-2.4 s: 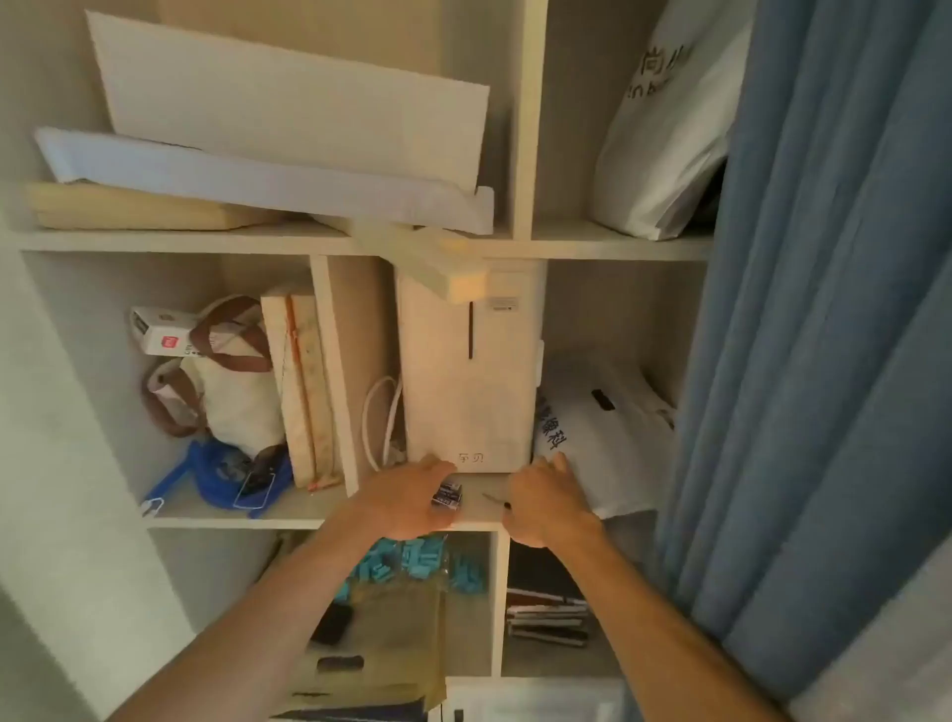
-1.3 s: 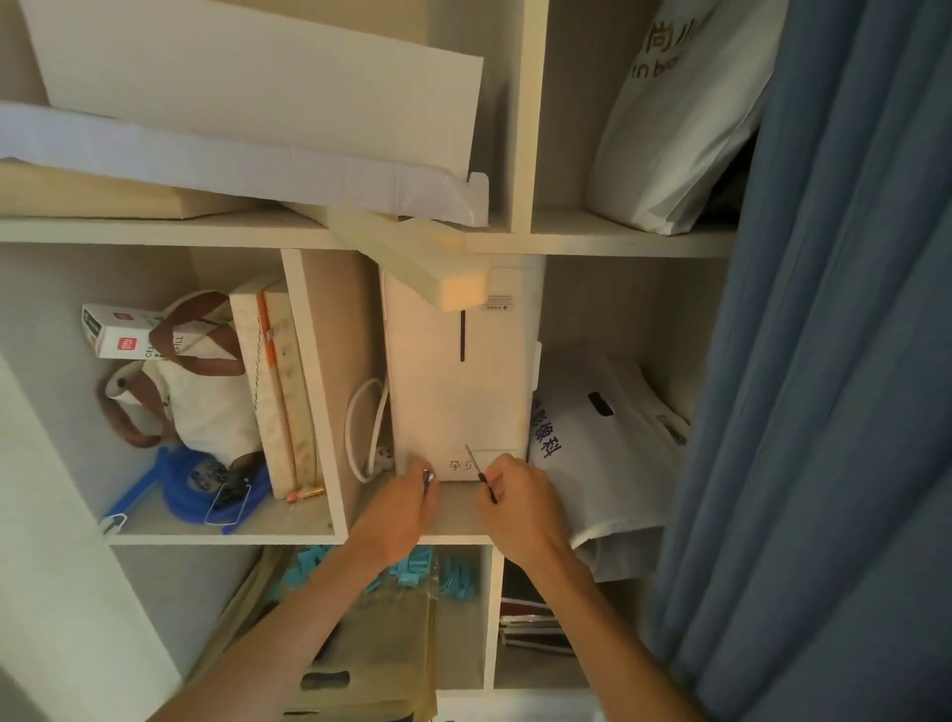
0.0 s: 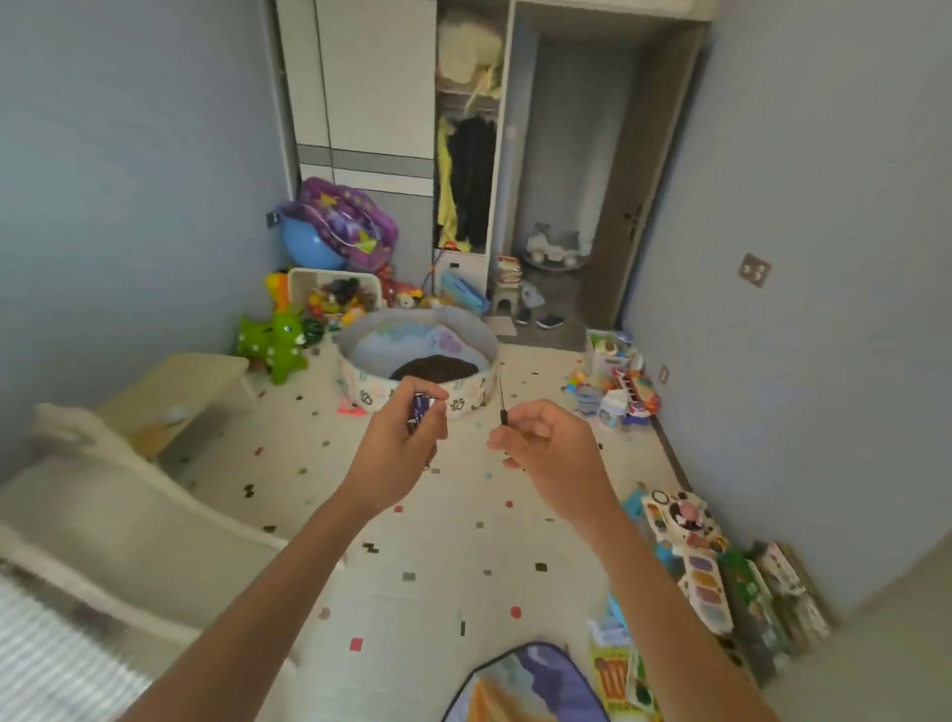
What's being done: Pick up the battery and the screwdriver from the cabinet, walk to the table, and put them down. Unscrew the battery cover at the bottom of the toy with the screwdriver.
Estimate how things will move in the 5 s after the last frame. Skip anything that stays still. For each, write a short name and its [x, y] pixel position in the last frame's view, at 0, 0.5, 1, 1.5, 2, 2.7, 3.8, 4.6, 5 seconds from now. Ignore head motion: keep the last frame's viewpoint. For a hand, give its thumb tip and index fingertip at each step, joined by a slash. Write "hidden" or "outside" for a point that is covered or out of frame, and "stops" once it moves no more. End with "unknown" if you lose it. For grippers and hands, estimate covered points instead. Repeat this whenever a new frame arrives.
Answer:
small black-handled screwdriver: [503, 412] [375, 274] [288, 234] [216, 213] [144, 237] [166, 367] [173, 386] [196, 384] [203, 381]
pale blue plastic toy: hidden [178, 415] [178, 415] [178, 415] [178, 415] [178, 415] [178, 415] [186, 403] [191, 397]
pale blue battery cover: hidden hidden hidden hidden hidden [175, 413] [175, 413] [186, 401] [191, 395]
purple AA battery: [421, 406] [317, 284] [250, 241] [191, 227] [119, 241] [152, 384] [161, 401] [169, 396] [169, 396]
left hand: [437, 402]/[445, 404] [328, 274]/[333, 273] [256, 235]/[258, 234] [193, 224]/[196, 221] [120, 238]/[123, 235] [154, 380]/[154, 380] [166, 396]/[152, 397] [202, 402]/[181, 393] [204, 397]/[187, 388]
right hand: [495, 430]/[502, 420] [376, 286]/[376, 282] [292, 242]/[291, 238] [220, 219]/[220, 215] [149, 242]/[148, 238] [171, 371]/[170, 367] [177, 387]/[175, 386] [198, 379]/[195, 381] [206, 379]/[202, 378]

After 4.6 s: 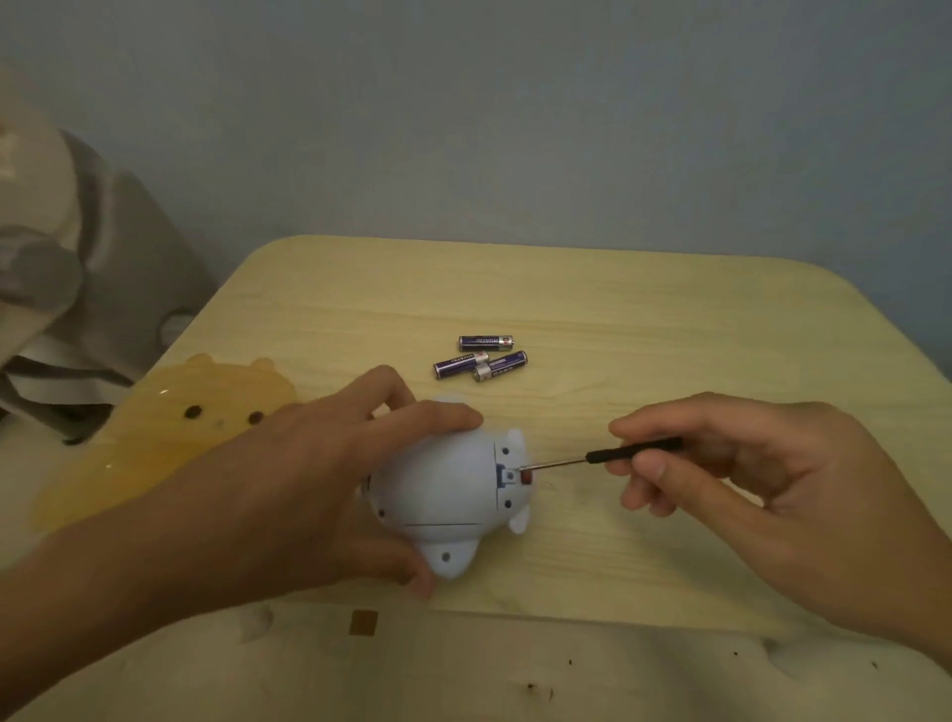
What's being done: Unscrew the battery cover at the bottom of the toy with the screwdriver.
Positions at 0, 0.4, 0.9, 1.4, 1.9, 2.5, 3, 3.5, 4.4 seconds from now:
small black-handled screwdriver: [598, 456] [662, 474] [658, 481] [666, 480] [668, 475] [654, 484] [664, 467] hidden hidden
pale blue plastic toy: [446, 485] [504, 478] [513, 479] [519, 480] [520, 477] [518, 473] [520, 475] [559, 477] [557, 483]
pale blue battery cover: [437, 482] [512, 476] [528, 480] [536, 480] [538, 478] [531, 472] [520, 469] [557, 467] [531, 391]
left hand: [445, 618]/[491, 416] [516, 589]/[551, 419] [531, 588]/[563, 418] [540, 590]/[573, 422] [544, 588]/[576, 425] [528, 570]/[567, 414] [524, 557]/[553, 419] [564, 543]/[586, 423] [552, 433]/[581, 344]
right hand: [644, 440]/[619, 437] [699, 487]/[685, 455] [696, 488]/[672, 467] [688, 489]/[681, 483] [680, 480]/[670, 474] [660, 463]/[719, 527] [676, 473]/[659, 460] [603, 525]/[591, 420] [605, 530]/[593, 425]

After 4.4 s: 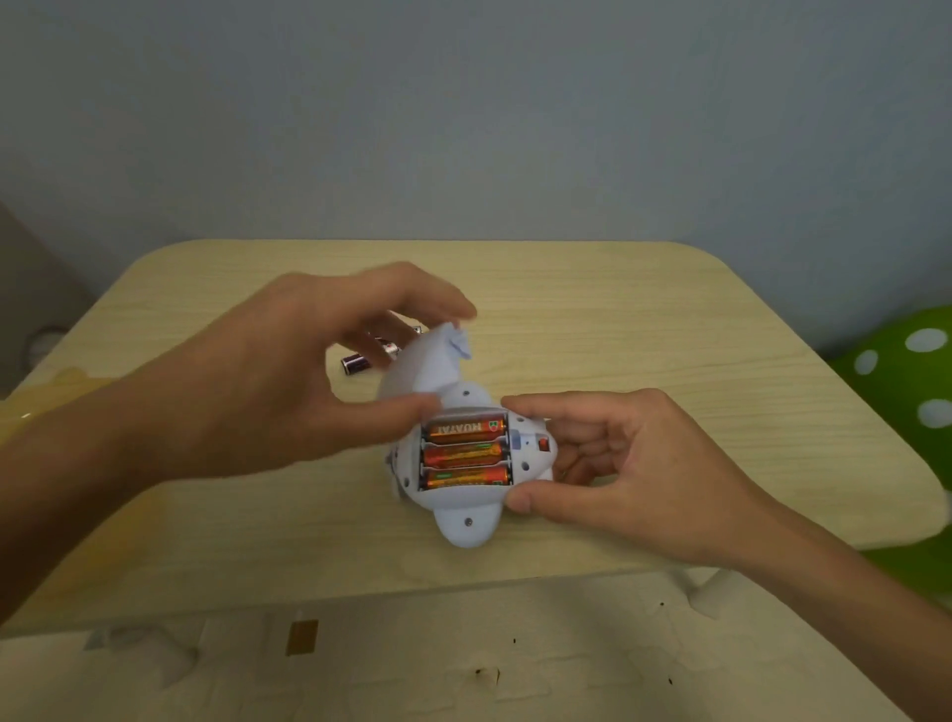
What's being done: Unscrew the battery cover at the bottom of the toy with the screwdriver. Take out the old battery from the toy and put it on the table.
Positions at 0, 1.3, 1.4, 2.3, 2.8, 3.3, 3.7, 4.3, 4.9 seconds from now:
pale blue plastic toy: [469, 459] [486, 475] [481, 476] [424, 472] [455, 473] [468, 480] [470, 477] [465, 481] [461, 481]
pale blue battery cover: [424, 368] [366, 441] stops
orange AA battery: [466, 429] [463, 437] [465, 427] [124, 479] [239, 429] [202, 432] stops
orange AA battery: [466, 454] [466, 454] [466, 454] [466, 454] [466, 454] [466, 454] [466, 454] [451, 467] [441, 434]
left hand: [445, 405]/[469, 320] [520, 445]/[489, 428] [488, 422]/[470, 413] [124, 514]/[151, 483] [238, 453]/[256, 410] [491, 509]/[503, 457] [493, 502]/[498, 467] [473, 501]/[496, 469] [466, 461]/[452, 435]
right hand: [510, 494]/[494, 399] [532, 502]/[498, 411] [533, 503]/[498, 408] [475, 510]/[445, 397] [514, 514]/[473, 400] [510, 507]/[477, 403] [516, 508]/[485, 403] [506, 513]/[479, 407] [505, 510]/[479, 407]

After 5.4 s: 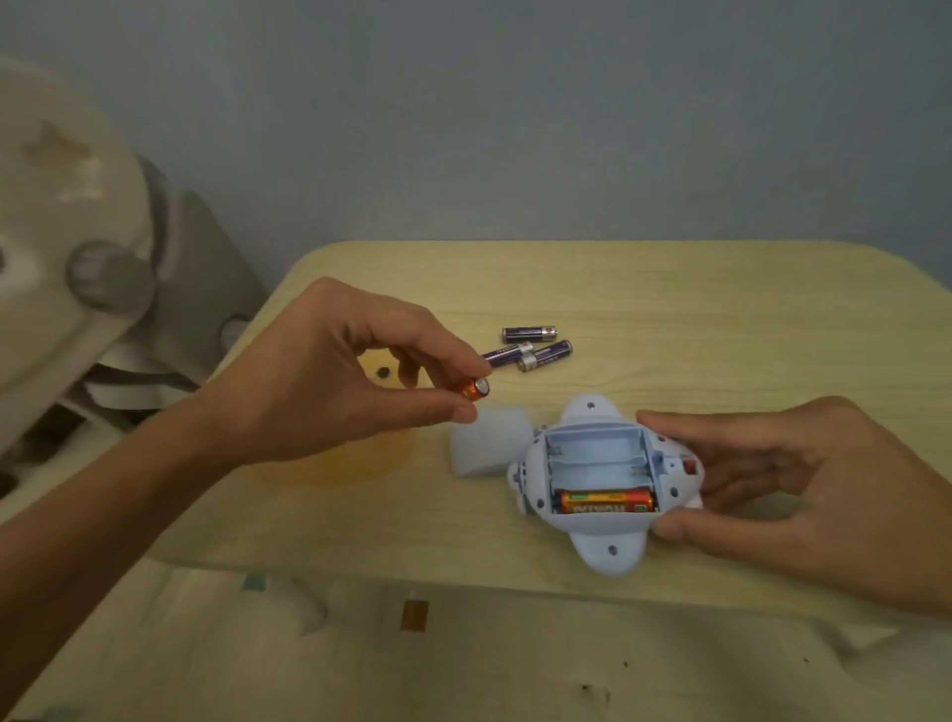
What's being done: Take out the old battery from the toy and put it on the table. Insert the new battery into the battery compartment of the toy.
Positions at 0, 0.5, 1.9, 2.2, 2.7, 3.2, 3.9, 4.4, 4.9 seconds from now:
pale blue plastic toy: [604, 478] [572, 483] [615, 499] [609, 497] [587, 486] [574, 481] [602, 471] [640, 472] [638, 471]
purple AA battery: [546, 354] [546, 354] [546, 354] [546, 354] [546, 354] [546, 354] [546, 354] [550, 358] [621, 392]
orange AA battery: [472, 389] [351, 422] [382, 432] stops
orange AA battery: [604, 500] [604, 500] [599, 507] [628, 478] [440, 407] [382, 430] [418, 451] stops
left hand: [467, 405]/[479, 369] [365, 437]/[380, 404] [634, 539]/[643, 508] [622, 494]/[619, 465] [436, 436]/[445, 398] [388, 453]/[408, 424] [534, 357]/[538, 345] [563, 358]/[571, 338] [610, 409]/[657, 371]
right hand: [669, 528]/[630, 400] [671, 605]/[600, 458] [660, 530]/[628, 421] [659, 533]/[630, 418] [646, 533]/[613, 413] [630, 532]/[600, 412] [655, 521]/[628, 404] [695, 525]/[669, 406] [698, 520]/[667, 406]

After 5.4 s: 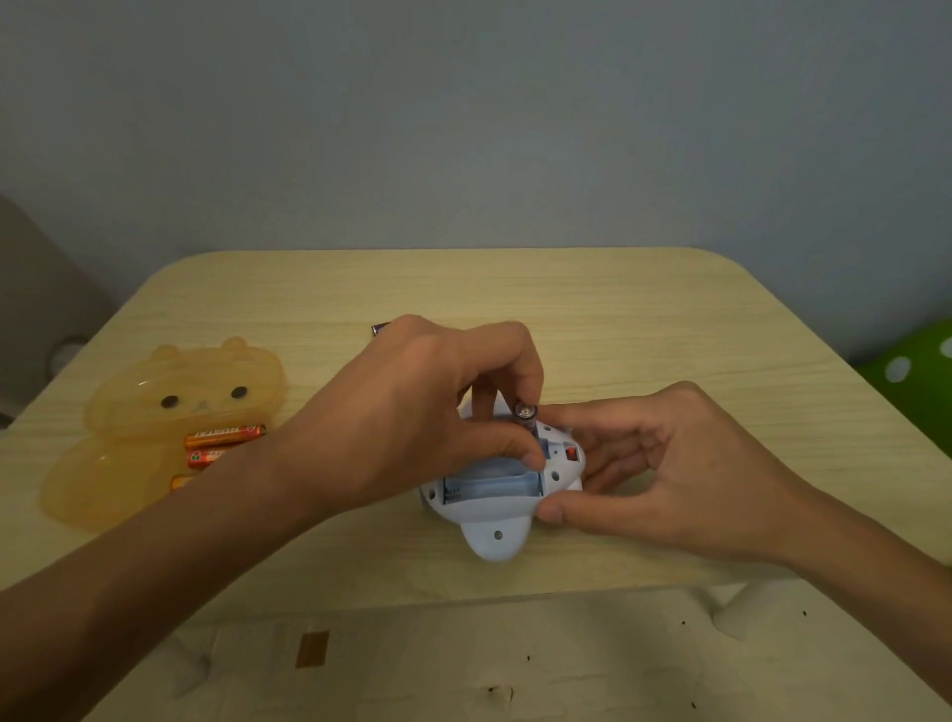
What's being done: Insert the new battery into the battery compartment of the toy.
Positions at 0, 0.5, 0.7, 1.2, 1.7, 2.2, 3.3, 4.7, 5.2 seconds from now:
pale blue battery cover: [354, 460] [354, 460] [354, 460] [354, 460] [354, 460] [354, 460] [354, 460] [357, 451] [387, 432]
purple AA battery: [521, 409] [484, 431] stops
purple AA battery: [382, 327] [382, 327] [394, 328] [412, 330] [475, 426] [493, 456] stops
purple AA battery: [377, 366] [377, 366] [377, 366] [377, 366] hidden hidden [410, 346] [494, 478] [494, 478]
left hand: [542, 451]/[523, 404] [503, 442]/[500, 443] [469, 368]/[475, 357] [412, 334]/[419, 297] [460, 431]/[490, 383] [491, 467]/[477, 449] [408, 361]/[427, 314] [390, 477]/[391, 415] [430, 383]/[335, 400]

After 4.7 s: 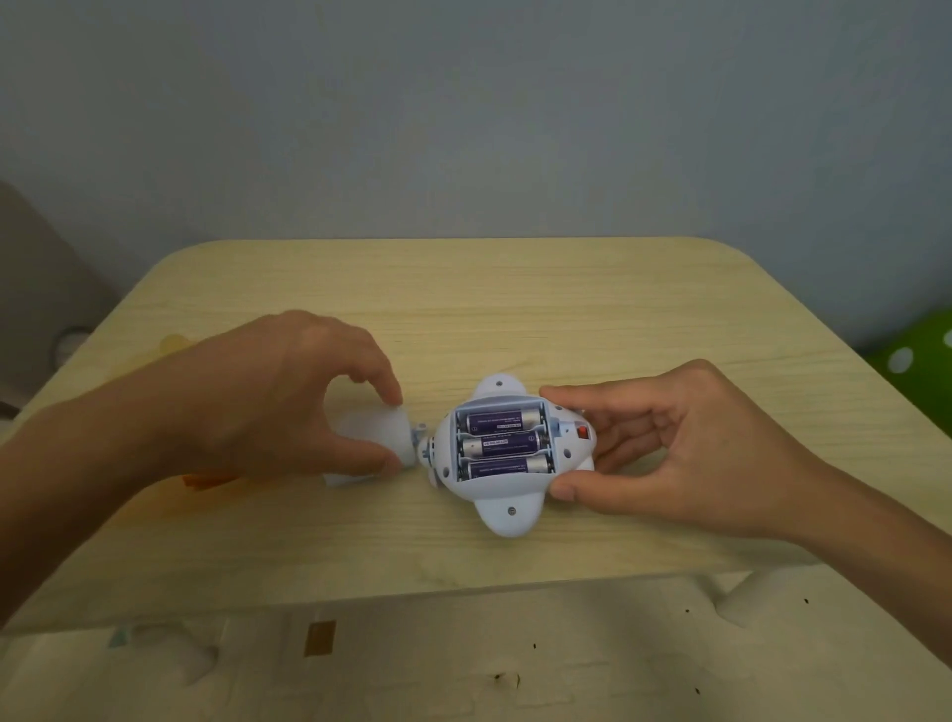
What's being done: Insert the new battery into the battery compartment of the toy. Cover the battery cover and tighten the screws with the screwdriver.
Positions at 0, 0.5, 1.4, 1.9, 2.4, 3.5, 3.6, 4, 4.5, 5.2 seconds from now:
small black-handled screwdriver: hidden hidden hidden hidden hidden [613, 433] [613, 433] [640, 378] [618, 412] [619, 428]
pale blue plastic toy: [507, 450] [508, 448] [511, 450] [519, 457] [513, 458] [517, 449] [517, 450] [486, 418] stops
pale blue battery cover: [372, 439] [400, 421] [405, 388] [535, 426] [504, 430] [510, 437] [514, 438] [491, 414] stops
left hand: [405, 465]/[403, 404] [443, 371]/[346, 389] [415, 418]/[460, 333] [531, 478]/[554, 372] [501, 482]/[527, 390] [521, 493]/[528, 383] [514, 495]/[530, 384] [484, 469]/[501, 366] [481, 465]/[499, 363] [489, 463]/[500, 363]
right hand: [555, 490]/[529, 390] [559, 490]/[530, 387] [562, 493]/[538, 390] [558, 483]/[539, 415] [567, 448]/[538, 392] [659, 402]/[654, 367] [659, 435]/[643, 394] [672, 397]/[662, 384] [659, 421]/[646, 409] [660, 439]/[648, 426]

